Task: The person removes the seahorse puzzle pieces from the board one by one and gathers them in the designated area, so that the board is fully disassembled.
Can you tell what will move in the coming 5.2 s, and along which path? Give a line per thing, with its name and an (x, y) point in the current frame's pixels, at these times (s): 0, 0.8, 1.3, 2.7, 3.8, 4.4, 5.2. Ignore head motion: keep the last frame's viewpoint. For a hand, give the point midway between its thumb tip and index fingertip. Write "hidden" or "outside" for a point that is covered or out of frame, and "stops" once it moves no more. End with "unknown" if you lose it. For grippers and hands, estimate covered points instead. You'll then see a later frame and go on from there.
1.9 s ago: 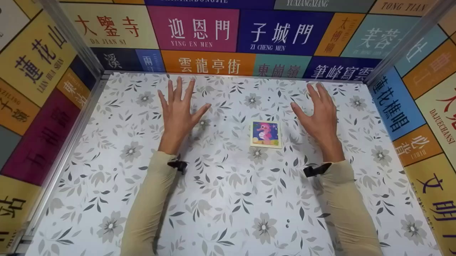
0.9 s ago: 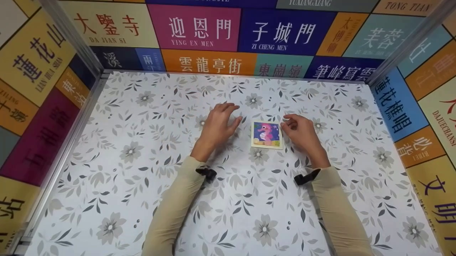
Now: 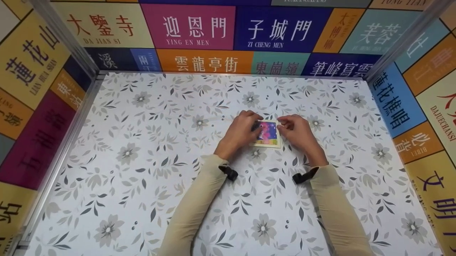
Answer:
dark blue starry corner puzzle piece: (272, 126) (272, 126) (272, 126) (273, 126) (273, 125) (272, 125) (252, 119)
left hand: (266, 121) (276, 120) (276, 122) (277, 124) (278, 122) (276, 121) (256, 115)

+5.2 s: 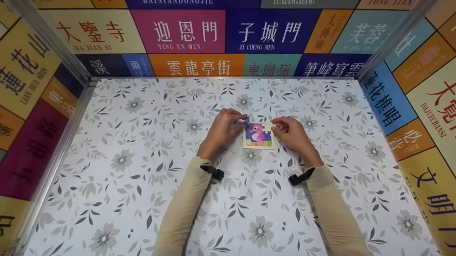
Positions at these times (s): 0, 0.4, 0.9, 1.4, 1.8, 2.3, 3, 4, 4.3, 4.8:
dark blue starry corner puzzle piece: (246, 121) (235, 125) stops
left hand: (250, 117) (240, 121) (238, 122) (239, 122) (240, 120) (263, 125) (267, 125) stops

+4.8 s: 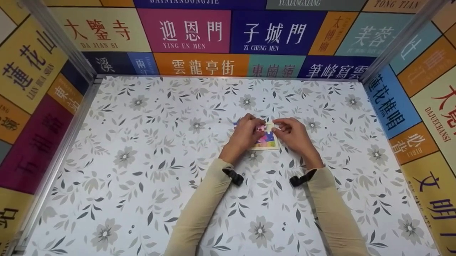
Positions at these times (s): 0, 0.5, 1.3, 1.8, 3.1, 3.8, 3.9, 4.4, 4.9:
pink seahorse head puzzle piece: (261, 128) (260, 128) (257, 125) (238, 120) (228, 126) stops
left hand: (269, 124) (265, 123) (261, 121) (241, 115) (230, 122) (231, 122) (231, 122) (231, 121) (246, 124)

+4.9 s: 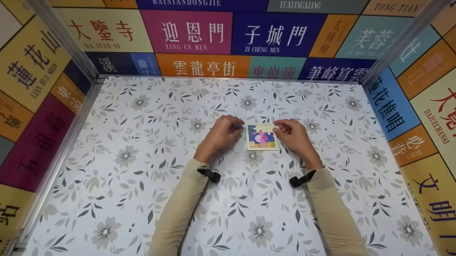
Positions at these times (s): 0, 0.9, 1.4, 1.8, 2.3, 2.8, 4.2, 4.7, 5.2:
teal and blue corner puzzle piece: (252, 129) (253, 130) (253, 130) (253, 130) (252, 129) (251, 129) (222, 117) (218, 123) (218, 126)
left hand: (246, 124) (261, 130) (259, 129) (260, 129) (259, 125) (257, 125) (228, 113) (218, 120) (219, 124)

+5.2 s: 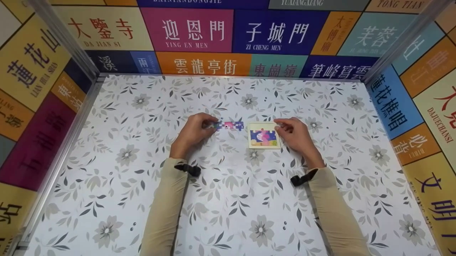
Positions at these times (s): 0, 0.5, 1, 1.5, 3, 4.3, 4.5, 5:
left hand: (220, 122) (221, 121) (222, 121) (241, 125) (273, 132) stops

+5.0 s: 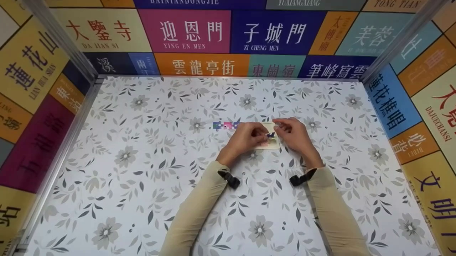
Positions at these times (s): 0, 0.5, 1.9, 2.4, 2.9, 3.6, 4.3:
blue-purple side edge puzzle piece: (270, 135) (271, 135) (270, 135) (270, 135) (270, 131) (243, 129) (240, 133)
left hand: (272, 132) (273, 129) (271, 130) (271, 131) (274, 128) (247, 125) (242, 131)

